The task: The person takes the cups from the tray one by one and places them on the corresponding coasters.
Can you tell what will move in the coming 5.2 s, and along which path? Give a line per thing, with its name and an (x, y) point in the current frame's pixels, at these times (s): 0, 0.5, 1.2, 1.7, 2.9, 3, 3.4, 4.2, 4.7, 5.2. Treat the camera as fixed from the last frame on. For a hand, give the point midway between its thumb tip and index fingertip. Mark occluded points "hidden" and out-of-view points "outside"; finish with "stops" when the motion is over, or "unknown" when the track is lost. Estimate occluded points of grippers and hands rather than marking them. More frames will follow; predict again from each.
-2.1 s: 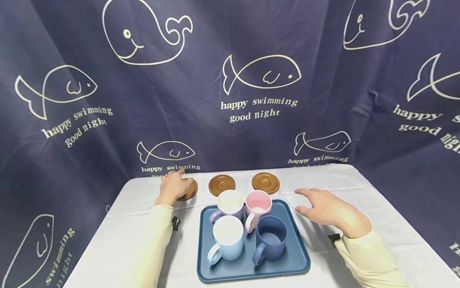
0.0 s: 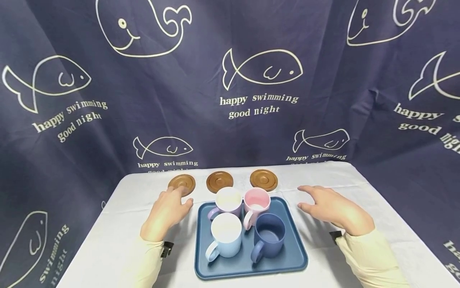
light wooden coaster: hidden (338, 219) (338, 219) hidden (336, 213) (336, 213) (336, 211) (333, 199) (325, 186) (314, 175)
right hand: (304, 197) (316, 194) (332, 201) unknown

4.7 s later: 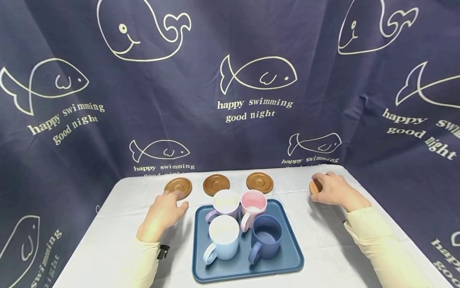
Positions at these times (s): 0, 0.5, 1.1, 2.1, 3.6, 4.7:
light wooden coaster: (320, 187) (309, 177) (302, 177) (298, 179) stops
left hand: (188, 199) (187, 199) (188, 200) (190, 201) (191, 200) (198, 200)
right hand: (318, 189) (308, 178) (301, 177) (295, 179) (295, 173) (286, 195)

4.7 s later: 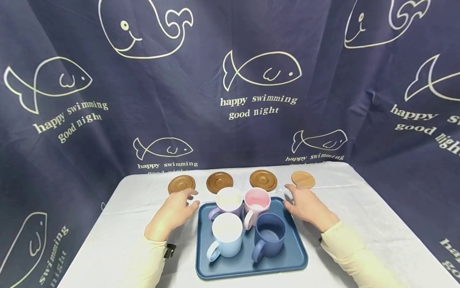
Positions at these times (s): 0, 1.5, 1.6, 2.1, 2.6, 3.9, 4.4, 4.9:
lavender mug: (230, 203) (230, 203) (230, 203) (230, 202) (229, 202) (223, 193) (208, 178) (190, 170)
left hand: (201, 198) (218, 218) (218, 218) (217, 217) (216, 217) (211, 201) (199, 189) (187, 182)
right hand: (290, 193) (291, 210) stops

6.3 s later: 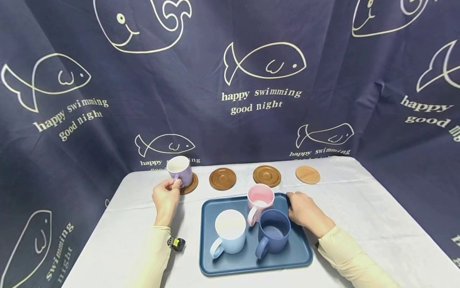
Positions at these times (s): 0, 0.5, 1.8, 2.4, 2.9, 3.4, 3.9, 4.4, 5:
left hand: (182, 181) (183, 182) (181, 178) (210, 210) (223, 245) (226, 252) (226, 253) (224, 248) (221, 241)
right hand: (295, 205) (294, 205) (295, 207) (300, 217) (303, 226) stops

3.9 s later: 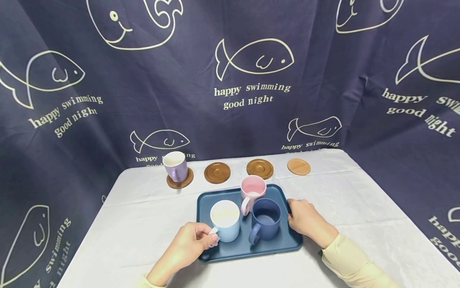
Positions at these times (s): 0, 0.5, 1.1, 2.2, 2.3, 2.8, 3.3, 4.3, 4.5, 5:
light blue mug: (226, 221) (225, 219) (222, 215) (215, 165) (214, 161) (214, 156) (215, 159) stops
left hand: (221, 240) (218, 236) (216, 229) (214, 179) (214, 175) (218, 166) (220, 168) (224, 170) stops

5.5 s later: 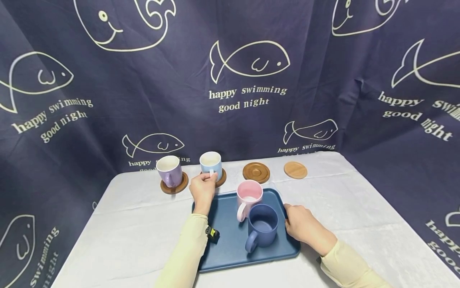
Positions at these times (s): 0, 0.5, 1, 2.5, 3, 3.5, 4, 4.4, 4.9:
left hand: (220, 176) (215, 172) (221, 166) (245, 215) (248, 218) (248, 218) (248, 219) (247, 218) (246, 214)

